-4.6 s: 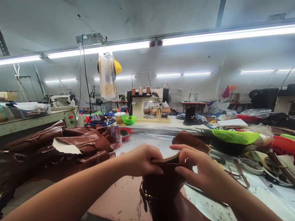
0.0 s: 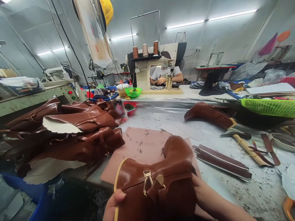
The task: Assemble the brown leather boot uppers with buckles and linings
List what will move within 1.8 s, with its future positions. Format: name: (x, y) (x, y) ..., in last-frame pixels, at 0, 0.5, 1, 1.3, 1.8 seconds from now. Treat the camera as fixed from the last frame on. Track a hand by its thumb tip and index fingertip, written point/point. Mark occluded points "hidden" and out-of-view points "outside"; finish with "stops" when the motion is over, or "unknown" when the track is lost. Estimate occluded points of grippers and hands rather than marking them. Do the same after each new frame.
brown leather boot upper with gold buckle: (157, 187) (154, 181) (155, 180) (165, 141) (159, 141)
left hand: (128, 193)/(148, 180) (126, 191)/(143, 178) (128, 173)/(145, 174) (142, 125)/(143, 123) (158, 166)/(158, 165)
right hand: (171, 189)/(164, 183) (174, 194)/(171, 202) (186, 205)/(173, 198) (167, 178)/(174, 178) (170, 160)/(161, 154)

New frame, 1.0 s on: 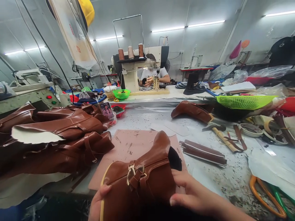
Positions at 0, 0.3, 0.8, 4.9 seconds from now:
brown leather boot upper with gold buckle: (142, 181) (152, 142) (148, 142) (157, 140)
left hand: (116, 179)/(133, 177) (129, 128)/(130, 125) (149, 167)/(148, 166) (140, 134)/(143, 130)
right hand: (170, 200)/(160, 196) (157, 177)/(163, 176) (159, 160)/(151, 154) unknown

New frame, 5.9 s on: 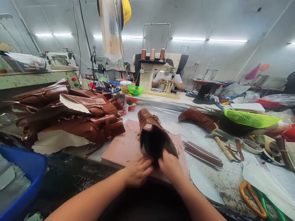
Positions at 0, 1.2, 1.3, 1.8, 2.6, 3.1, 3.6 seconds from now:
brown leather boot upper with gold buckle: (153, 135) (155, 136) (156, 134) (157, 135) (157, 133) (157, 130) (163, 140)
left hand: (148, 174)/(153, 170) (152, 159)/(153, 157) (152, 158)/(153, 157) (155, 158)/(153, 156) (174, 190)/(167, 162) (176, 173)/(172, 161) (145, 161)/(144, 160)
right hand: (163, 160)/(160, 152) (164, 158)/(165, 158) (165, 156)/(166, 157) (168, 157)/(171, 161) (172, 152)/(172, 153) (163, 146)/(163, 144) (162, 155)/(158, 149)

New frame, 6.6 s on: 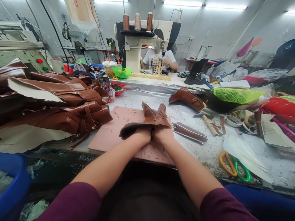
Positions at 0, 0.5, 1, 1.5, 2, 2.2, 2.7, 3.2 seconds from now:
brown leather boot upper with gold buckle: hidden (150, 124) (140, 120) (141, 127) (143, 127) (142, 127) (140, 128) (142, 125)

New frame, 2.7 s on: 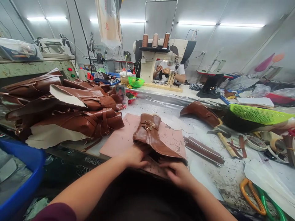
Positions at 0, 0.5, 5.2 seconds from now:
brown leather boot upper with gold buckle: (152, 138) (154, 135) (160, 153)
left hand: (147, 163)/(154, 152) (159, 158)/(169, 152) unknown
right hand: (168, 167)/(158, 164) (170, 158)/(165, 157) (187, 133)/(183, 133)

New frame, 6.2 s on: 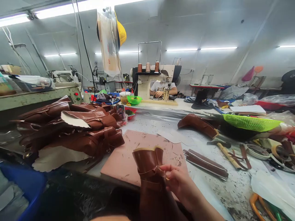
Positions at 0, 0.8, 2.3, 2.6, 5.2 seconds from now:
brown leather boot upper with gold buckle: (152, 181) (142, 184) (146, 181) (146, 180) (168, 100)
brown leather boot upper with white lining: (88, 120) (88, 120) (88, 120) (88, 120) (82, 113)
right hand: (167, 175)/(162, 169) (152, 199)/(154, 202) (155, 205)/(155, 204) (155, 205)/(153, 202) unknown

